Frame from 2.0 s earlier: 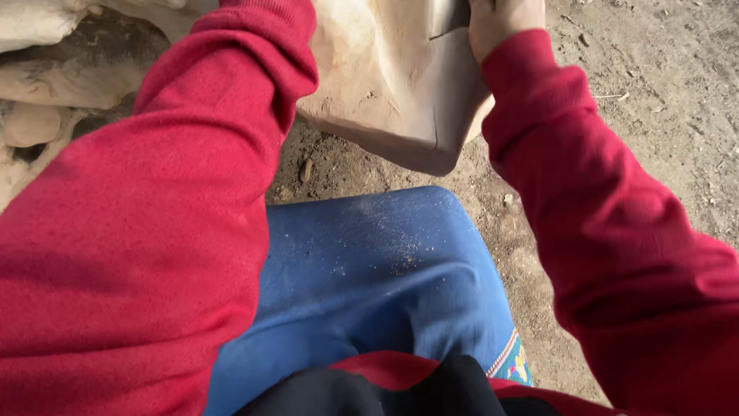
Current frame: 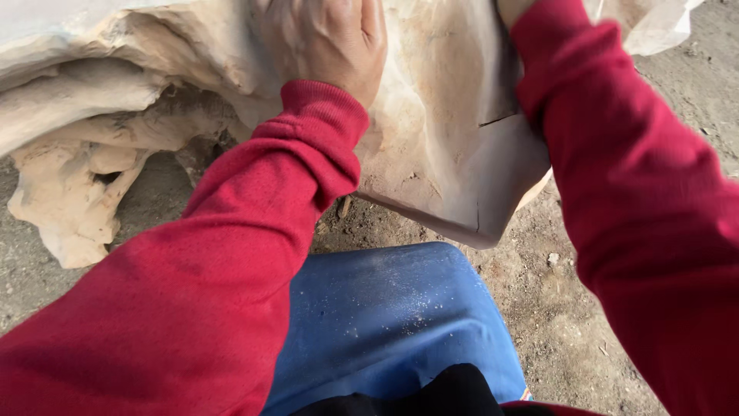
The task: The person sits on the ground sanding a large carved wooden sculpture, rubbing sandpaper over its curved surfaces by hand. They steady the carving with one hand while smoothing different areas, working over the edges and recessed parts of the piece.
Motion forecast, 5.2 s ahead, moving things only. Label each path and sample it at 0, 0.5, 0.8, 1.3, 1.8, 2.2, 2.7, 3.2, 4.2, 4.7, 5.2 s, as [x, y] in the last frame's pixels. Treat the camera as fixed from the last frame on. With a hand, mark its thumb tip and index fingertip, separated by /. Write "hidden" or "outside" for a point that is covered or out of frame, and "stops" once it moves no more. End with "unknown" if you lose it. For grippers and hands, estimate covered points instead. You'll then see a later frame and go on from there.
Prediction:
folded piece of sandpaper: hidden hidden outside outside outside [443, 1] outside outside outside hidden hidden
left hand: outside outside outside [295, 23]/[331, 0] [278, 35]/[316, 17] [255, 56]/[293, 41] [267, 55]/[308, 50] [265, 56]/[306, 53] [278, 53]/[325, 39] [281, 50]/[329, 30] [287, 44]/[335, 31]

